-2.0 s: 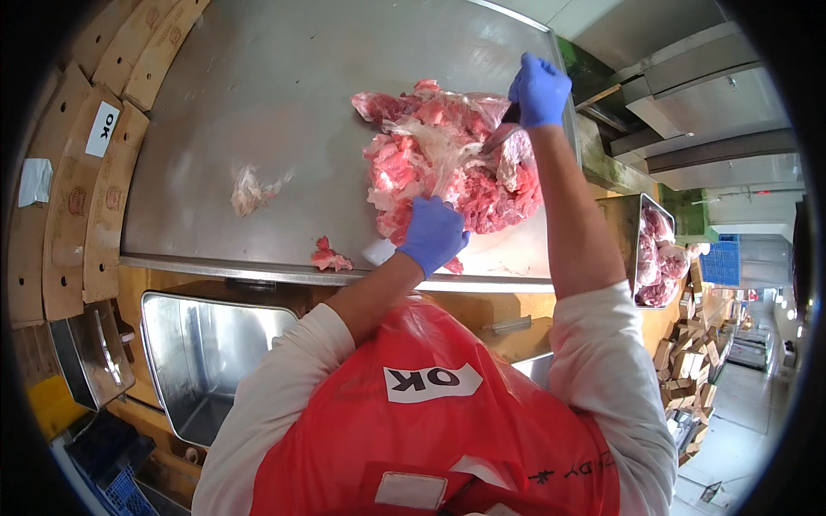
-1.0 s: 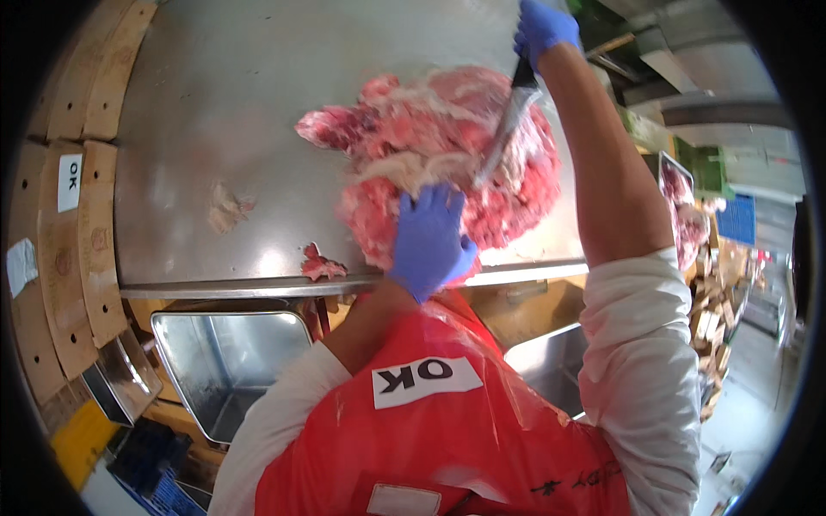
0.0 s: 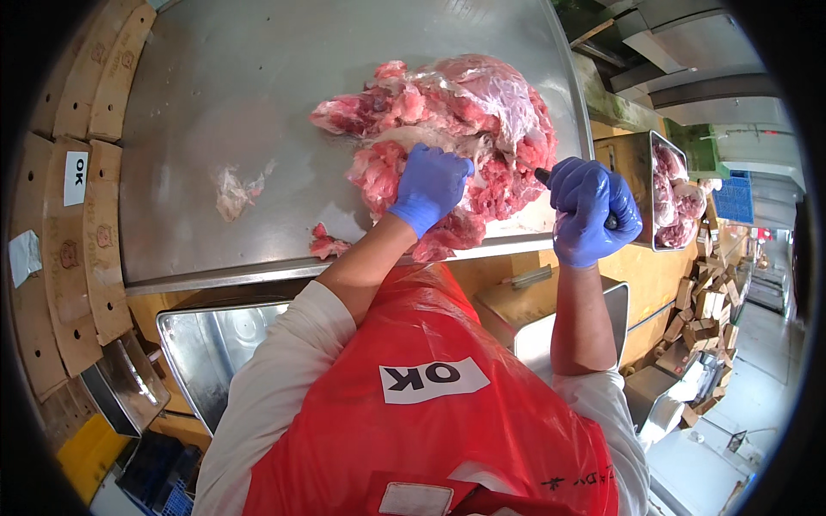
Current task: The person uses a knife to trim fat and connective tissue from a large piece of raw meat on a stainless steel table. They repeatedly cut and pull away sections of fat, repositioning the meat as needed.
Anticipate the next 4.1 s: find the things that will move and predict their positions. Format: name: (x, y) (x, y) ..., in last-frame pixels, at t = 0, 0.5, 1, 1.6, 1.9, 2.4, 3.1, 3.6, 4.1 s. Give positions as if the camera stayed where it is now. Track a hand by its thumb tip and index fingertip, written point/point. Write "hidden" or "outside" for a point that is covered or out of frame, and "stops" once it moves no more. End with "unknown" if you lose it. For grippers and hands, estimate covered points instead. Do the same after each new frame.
black-handled knife: (543, 177) (510, 158) (496, 105) (498, 90) (559, 147) (554, 180) (557, 196) (558, 224) (546, 229)
left hand: (459, 175)/(463, 169) (486, 179)/(466, 154) (467, 182)/(464, 172) (469, 169)/(463, 154) (491, 148)/(483, 127) (495, 145)/(492, 142) (492, 149)/(494, 143) (485, 144)/(487, 138) (486, 146)/(483, 139)
right hand: (599, 172)/(582, 199) (546, 154)/(537, 182) (509, 42)/(510, 71) (509, 19)/(505, 40) (627, 132)/(606, 160) (577, 201)/(575, 223) (578, 211)/(569, 230) (559, 266)/(570, 247) (544, 270)/(552, 248)

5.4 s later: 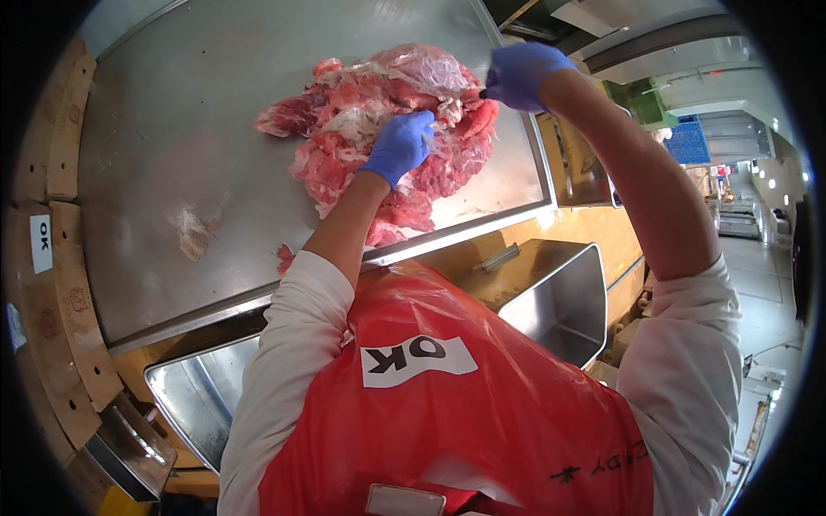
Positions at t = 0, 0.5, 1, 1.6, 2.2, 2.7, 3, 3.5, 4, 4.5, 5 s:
large piece of raw meat: (390, 135) (385, 131) (379, 129) (374, 128) (381, 130) (381, 125) (379, 124) (377, 130) (384, 131) (384, 144) (382, 148)
black-handled knife: (483, 94) (497, 144) (458, 74) (439, 46) (479, 62) (470, 62) (462, 59) (485, 87) (513, 159) (503, 165) (488, 174)
left hand: (430, 130)/(433, 126) (419, 130)/(414, 130) (414, 139)/(417, 135) (405, 131)/(405, 129) (400, 134)/(394, 132) (425, 104)/(395, 110) (411, 113)/(395, 114) (394, 122)/(382, 115) (398, 130)/(388, 126) (403, 137)/(401, 134) (417, 148)/(414, 141)
right hand: (491, 94)/(498, 87) (514, 166)/(513, 149) (450, 33)/(466, 37) outside (499, 26)/(501, 29) (481, 24)/(485, 31) (474, 17)/(479, 23) (524, 65)/(526, 71) (538, 183)/(540, 183) (441, 149)/(440, 94) (427, 136)/(407, 72)

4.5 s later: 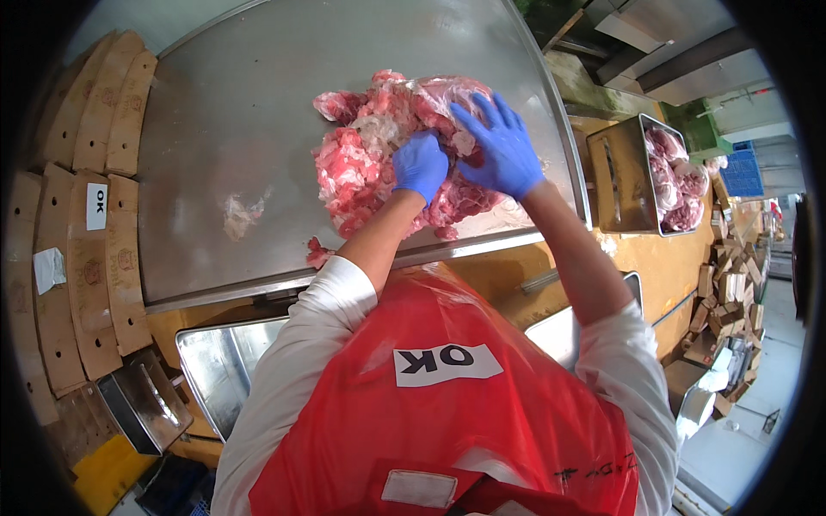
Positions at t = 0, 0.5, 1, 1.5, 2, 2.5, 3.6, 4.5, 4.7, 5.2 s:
large piece of raw meat: (413, 152) (413, 156) (406, 150) (408, 152) (407, 147) (407, 157) (410, 153) (429, 144) (430, 138) (427, 136)
black-handled knife: (537, 179) (511, 183) stops
left hand: (434, 146)/(433, 144) (446, 158)/(444, 151) (436, 144)/(436, 144) (448, 150)/(447, 147) (455, 159)/(452, 137) (443, 144)/(444, 142) (455, 171)/(458, 161) (474, 107)/(496, 81) (469, 100)/(491, 73) (462, 89)/(475, 63)
right hand: (465, 158)/(460, 106) (454, 146)/(435, 86) (457, 145)/(461, 84) (464, 134)/(458, 77) (459, 130)/(450, 75) (459, 139)/(458, 70) (462, 126)/(461, 65) (415, 150)/(428, 140) (400, 144)/(415, 138) (391, 144)/(404, 138)

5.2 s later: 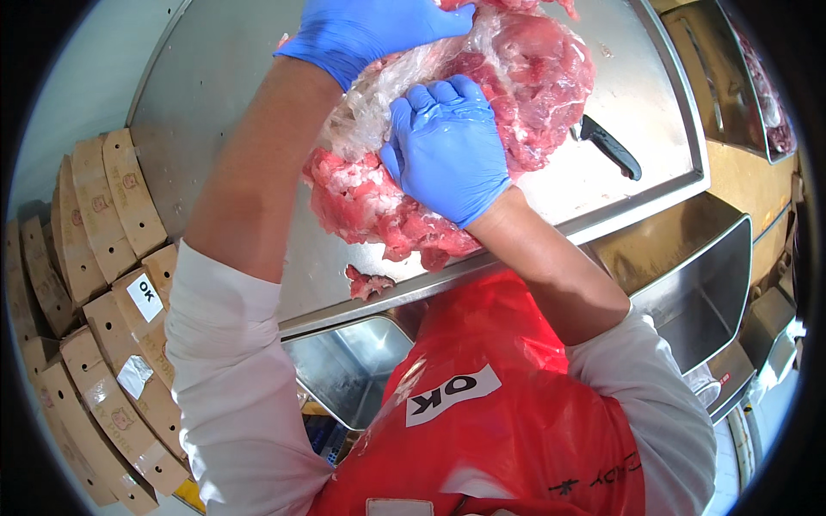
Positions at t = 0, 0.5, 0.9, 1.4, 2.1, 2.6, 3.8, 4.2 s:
large piece of raw meat: (439, 110) (421, 79) (416, 92) (394, 88) (390, 69) (393, 74) (389, 42) (366, 45)
left hand: (467, 3)/outside outside outside outside outside outside outside outside
right hand: (387, 140)/(406, 117) (369, 132)/(379, 117) (365, 147)/(375, 126) (359, 140)/(369, 117) (347, 118)/(360, 97) (360, 135)/(362, 109) (411, 50)/(413, 31) (421, 87)/(412, 56)

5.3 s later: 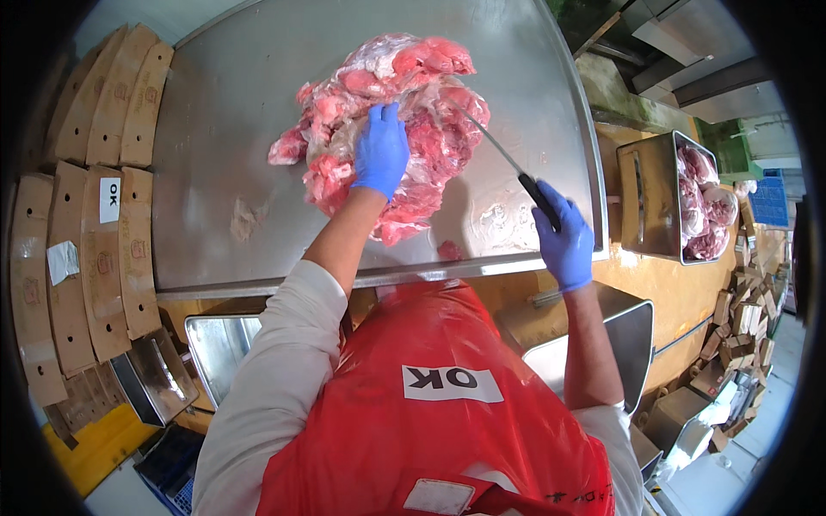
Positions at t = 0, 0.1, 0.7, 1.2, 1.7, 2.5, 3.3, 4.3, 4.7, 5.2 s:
large piece of raw meat: (387, 133) (387, 138) (400, 161) (409, 166) (415, 159) (411, 151) (417, 141) (420, 148) (415, 146) (425, 135)
black-handled knife: (520, 174) (501, 163) (499, 201) (466, 201) (464, 189) (461, 171) (433, 98) (509, 204) (473, 128) (474, 123)
left hand: (403, 122)/(395, 109) (398, 127)/(390, 117) (414, 149)/(409, 145) (438, 177)/(434, 163) (465, 206)/(455, 158) (467, 210)/(443, 142) (454, 207)/(449, 148) (491, 189)/(478, 155) (492, 192)/(481, 154) (486, 194)/(468, 142)
right hand: (537, 211)/(542, 186) (526, 199)/(524, 170) (527, 226)/(520, 200) (511, 226)/(497, 197) (467, 183)/(469, 176) (509, 210)/(489, 176) (453, 87)/(456, 81) (536, 249)/(528, 208) (505, 134)/(506, 133) (494, 109)/(502, 99)

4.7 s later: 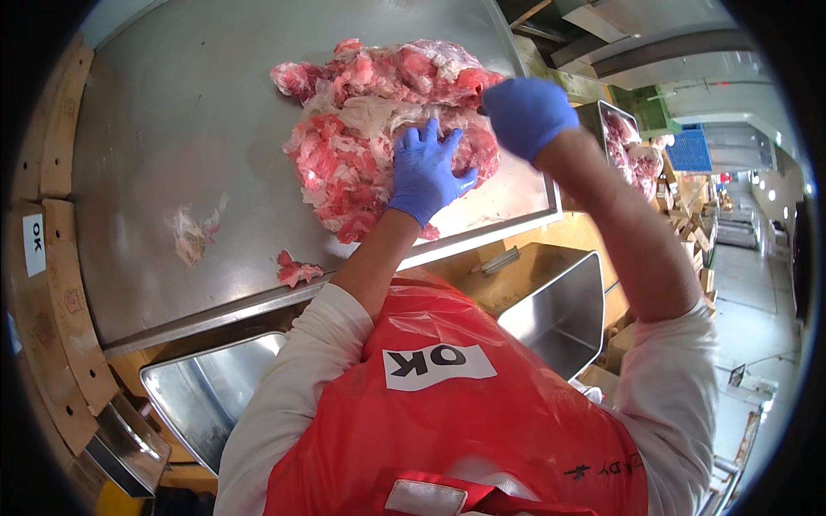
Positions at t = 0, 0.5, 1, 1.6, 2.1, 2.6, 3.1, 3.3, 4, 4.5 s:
large piece of raw meat: (387, 129) (400, 118) (416, 117) (408, 117) (401, 120) (411, 116) (406, 116) (404, 115) (402, 113) (398, 106)
black-handled knife: (483, 110) (473, 103) (509, 168) (490, 126) (477, 66) (522, 153) (499, 151) (484, 129) (480, 66) (485, 80)
left hand: (470, 171)/(457, 134) (465, 173)/(445, 123) (479, 166)/(451, 114) (475, 173)/(457, 117) (458, 178)/(443, 127) (453, 172)/(440, 122) (466, 149)/(460, 125) (461, 148)/(460, 124) (457, 150)/(449, 127) (457, 153)/(445, 120)
right hand: (502, 116)/(498, 114) (484, 92)/(489, 82) (524, 206)/(522, 178) (511, 146)/(506, 137) (486, 50)/(477, 39) (545, 181)/(538, 158) (508, 189)/(505, 159) (503, 159)/(496, 138) (491, 61)/(492, 60) (494, 81)/(497, 70)

